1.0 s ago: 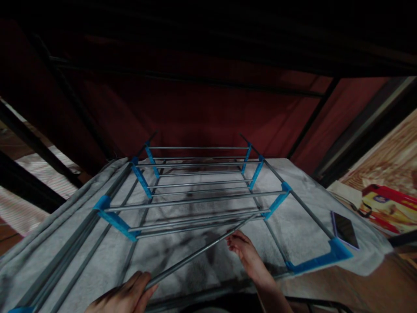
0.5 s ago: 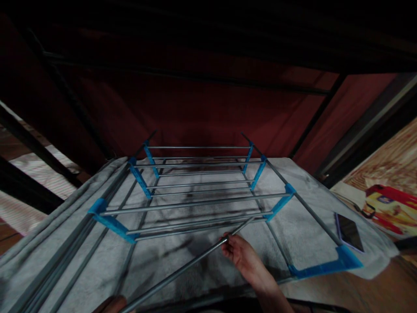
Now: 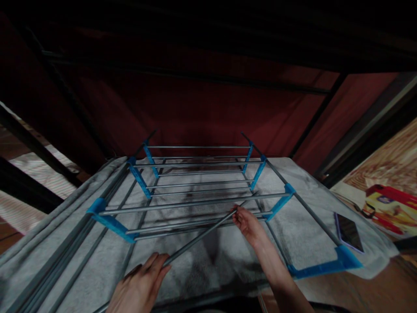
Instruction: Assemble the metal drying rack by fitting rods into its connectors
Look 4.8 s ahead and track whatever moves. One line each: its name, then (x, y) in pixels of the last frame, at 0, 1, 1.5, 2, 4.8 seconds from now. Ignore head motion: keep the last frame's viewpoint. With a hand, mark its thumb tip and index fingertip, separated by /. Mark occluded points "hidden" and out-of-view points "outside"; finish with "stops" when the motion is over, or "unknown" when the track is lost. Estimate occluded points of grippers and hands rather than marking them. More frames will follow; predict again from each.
grey metal rod: (188, 246) (217, 192) (208, 184) stops
left hand: (162, 267)/(170, 259) (189, 199)/(195, 197) (179, 186)/(183, 185) (177, 181)/(181, 181) (199, 184)/(206, 179)
right hand: (238, 208)/(237, 208) (240, 191)/(242, 189) (226, 183)/(230, 185) (223, 182)/(227, 183) unknown

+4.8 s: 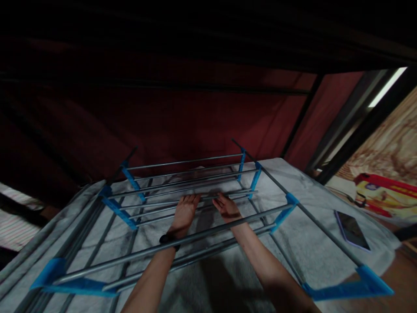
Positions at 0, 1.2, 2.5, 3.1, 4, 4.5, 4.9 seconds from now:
grey metal rod: (202, 199) (203, 191) (203, 192) (196, 194) (197, 195) (196, 194) (204, 193)
left hand: (194, 204)/(201, 196) (192, 200)/(199, 191) (192, 199)/(199, 191) (205, 199)/(211, 191) (241, 192)/(243, 185) (247, 186)/(249, 186) (252, 184)/(253, 181)

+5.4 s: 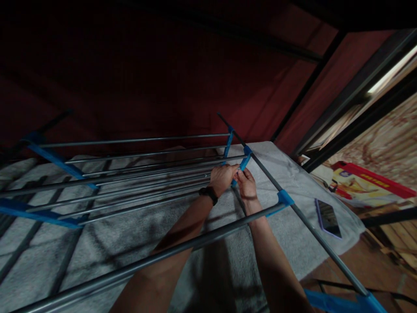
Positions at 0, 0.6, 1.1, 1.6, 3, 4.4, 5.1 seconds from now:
grey metal rod: (179, 180) (180, 181) (180, 181) (160, 186) (149, 197) (135, 205) (135, 205)
metal drying rack with blue connectors: (182, 202) (183, 202) (184, 203) (174, 207) (169, 215) (162, 218) (168, 216)
left hand: (238, 171)/(238, 172) (238, 171)/(237, 173) (238, 171)/(236, 173) (225, 177)/(224, 176) (179, 199)/(182, 180) unknown
right hand: (239, 171)/(239, 168) (237, 171)/(236, 168) (237, 173)/(236, 169) (235, 177)/(238, 174) (234, 212)/(231, 203) (265, 220)/(266, 210) (259, 218)/(258, 210)

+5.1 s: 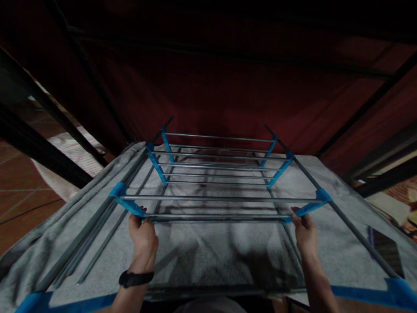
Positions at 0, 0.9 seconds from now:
left hand: (151, 217)/(144, 211) (155, 208)/(148, 202)
right hand: (292, 214)/(292, 210) (289, 205)/(289, 202)

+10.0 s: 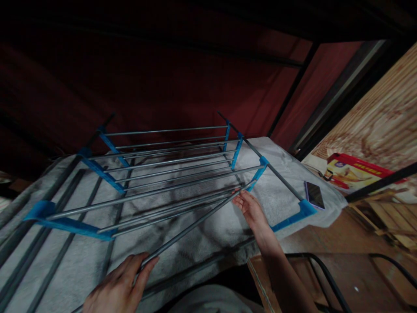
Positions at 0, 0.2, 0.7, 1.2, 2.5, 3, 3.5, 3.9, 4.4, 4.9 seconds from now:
grey metal rod: (182, 234) (179, 231) (177, 221) (180, 214) (194, 199) (194, 196) (194, 196) (192, 196) (181, 200) (190, 198)
right hand: (241, 192)/(240, 192) (240, 188)/(240, 190) (247, 189)/(246, 188) (261, 175)/(261, 169) unknown

